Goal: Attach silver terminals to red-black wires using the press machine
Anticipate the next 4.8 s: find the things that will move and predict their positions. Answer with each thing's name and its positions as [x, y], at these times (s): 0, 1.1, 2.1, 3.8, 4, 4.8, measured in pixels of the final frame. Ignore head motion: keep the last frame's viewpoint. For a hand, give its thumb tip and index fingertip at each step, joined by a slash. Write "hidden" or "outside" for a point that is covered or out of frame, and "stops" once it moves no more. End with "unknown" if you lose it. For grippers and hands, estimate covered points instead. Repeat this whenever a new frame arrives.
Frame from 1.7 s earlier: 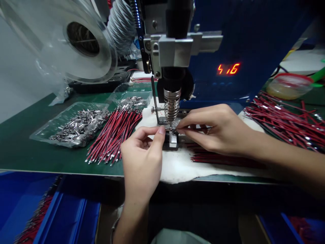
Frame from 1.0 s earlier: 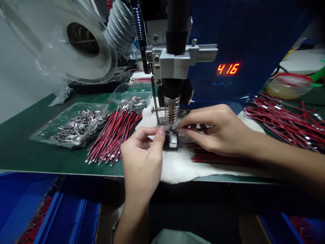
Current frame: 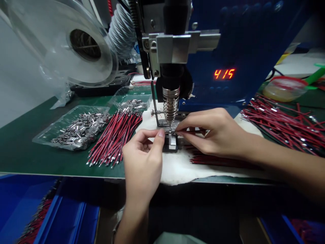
red-black wire: [194, 132] [195, 143] [143, 158] hidden hidden hidden
silver terminal: [168, 133] [164, 135] [141, 109] hidden hidden hidden
red-black wire: hidden hidden hidden [206, 146] [206, 147] [192, 131]
left hand: [165, 131]/[163, 135] [197, 154]/[208, 153] [147, 139]/[145, 155] unknown
right hand: [183, 133]/[177, 135] [182, 145]/[184, 147] [191, 142]/[204, 146] [201, 144]/[199, 149] [201, 143]/[199, 147] [180, 134]/[176, 133]

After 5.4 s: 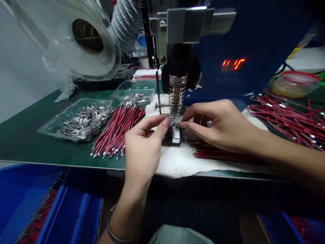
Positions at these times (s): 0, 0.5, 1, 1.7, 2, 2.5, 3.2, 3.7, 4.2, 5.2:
left hand: [171, 119]/[170, 116] [173, 118]/[169, 121] [173, 119]/[171, 121] [175, 119]/[166, 122] [174, 119]/[166, 126] stops

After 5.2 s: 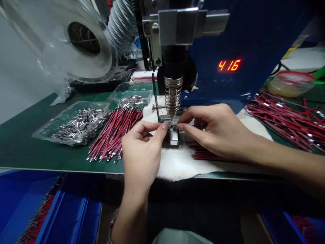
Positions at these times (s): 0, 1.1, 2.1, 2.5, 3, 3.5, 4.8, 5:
left hand: [169, 123]/[164, 128] [168, 121]/[163, 131] [166, 120]/[164, 135] stops

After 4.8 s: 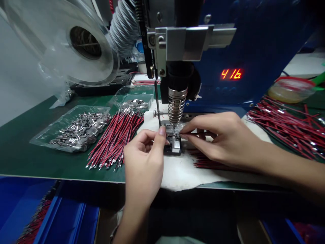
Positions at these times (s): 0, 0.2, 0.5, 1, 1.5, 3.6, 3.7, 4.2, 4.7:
red-black wire: [198, 135] [197, 134] [203, 142] [190, 163] [126, 132] hidden hidden hidden hidden
silver terminal: [172, 135] [171, 134] [171, 141] [153, 147] hidden hidden hidden hidden hidden
silver terminal: hidden hidden hidden hidden hidden hidden hidden [86, 115] [157, 121]
left hand: [165, 130]/[165, 144] [165, 129]/[166, 143] [143, 134]/[158, 151] [188, 166]/[198, 175] [123, 126]/[114, 137] [91, 133]/[89, 134] [90, 136]/[89, 135] [82, 119]/[81, 115] [158, 122]/[159, 119]
right hand: [189, 136]/[182, 139] [189, 136]/[183, 138] [192, 143]/[189, 146] [192, 175]/[188, 163] [207, 147]/[202, 151] [205, 151]/[197, 156] [204, 151]/[198, 156] [201, 152]/[202, 157] [202, 149]/[199, 151]

